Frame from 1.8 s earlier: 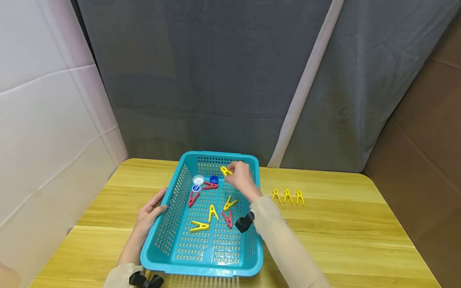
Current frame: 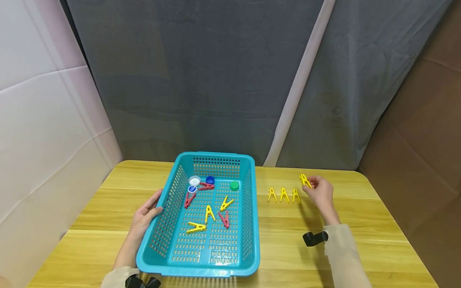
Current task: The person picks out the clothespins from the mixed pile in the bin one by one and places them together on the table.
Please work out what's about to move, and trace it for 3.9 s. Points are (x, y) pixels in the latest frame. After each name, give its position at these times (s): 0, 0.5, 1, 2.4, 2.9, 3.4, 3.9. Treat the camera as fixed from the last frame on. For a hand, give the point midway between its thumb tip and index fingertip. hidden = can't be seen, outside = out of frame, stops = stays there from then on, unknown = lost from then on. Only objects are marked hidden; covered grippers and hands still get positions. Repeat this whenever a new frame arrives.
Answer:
yellow clothespin: (305, 180) (309, 189) (308, 195) hidden (308, 196) stops
right hand: (295, 182) (298, 192) (299, 197) (271, 172) (251, 166) (222, 164) (205, 172)

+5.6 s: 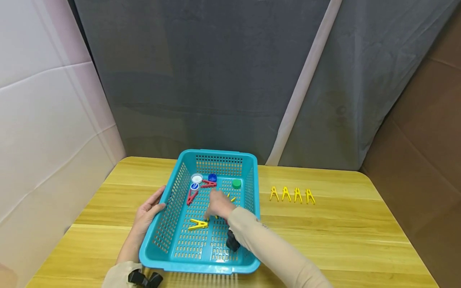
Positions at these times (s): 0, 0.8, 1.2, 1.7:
yellow clothespin: (213, 215) (206, 207) (205, 198) (208, 184)
right hand: (199, 208) (201, 209) (200, 203) (201, 191)

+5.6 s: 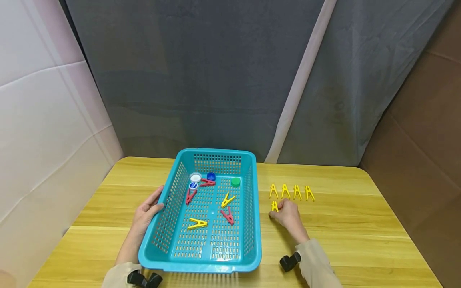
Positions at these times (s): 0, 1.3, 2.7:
right hand: (264, 212) (243, 174) (197, 175)

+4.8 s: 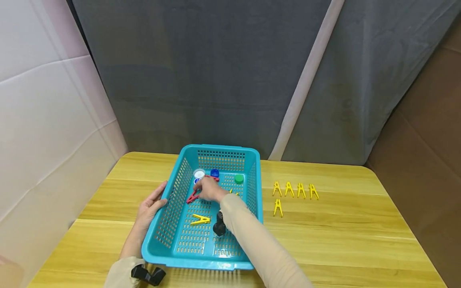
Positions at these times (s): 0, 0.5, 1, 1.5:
red clothespin: (193, 198) (194, 198) (195, 188) (206, 173)
right hand: (187, 193) (191, 196) (193, 191) (199, 180)

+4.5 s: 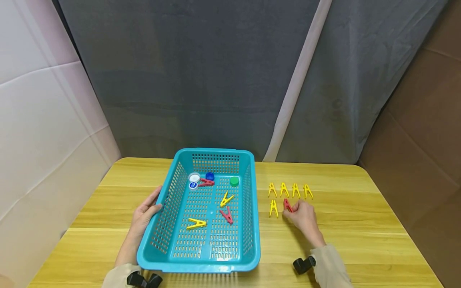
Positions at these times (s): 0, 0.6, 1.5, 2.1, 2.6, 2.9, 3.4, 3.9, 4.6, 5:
right hand: (278, 212) (277, 214) (261, 181) (233, 169) (214, 169) (207, 172) (200, 178) (194, 177) (193, 183) (193, 185)

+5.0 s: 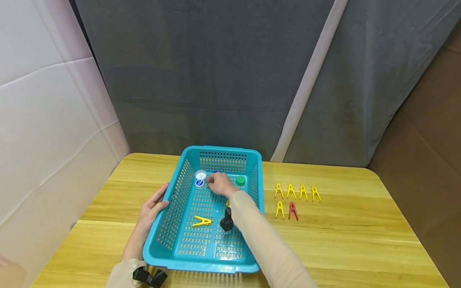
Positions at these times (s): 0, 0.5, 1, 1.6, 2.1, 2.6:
red clothespin: (210, 184) (211, 185) (212, 184) hidden hidden (219, 172)
right hand: (199, 182) (202, 181) (202, 186) (208, 185) (211, 186) (209, 179)

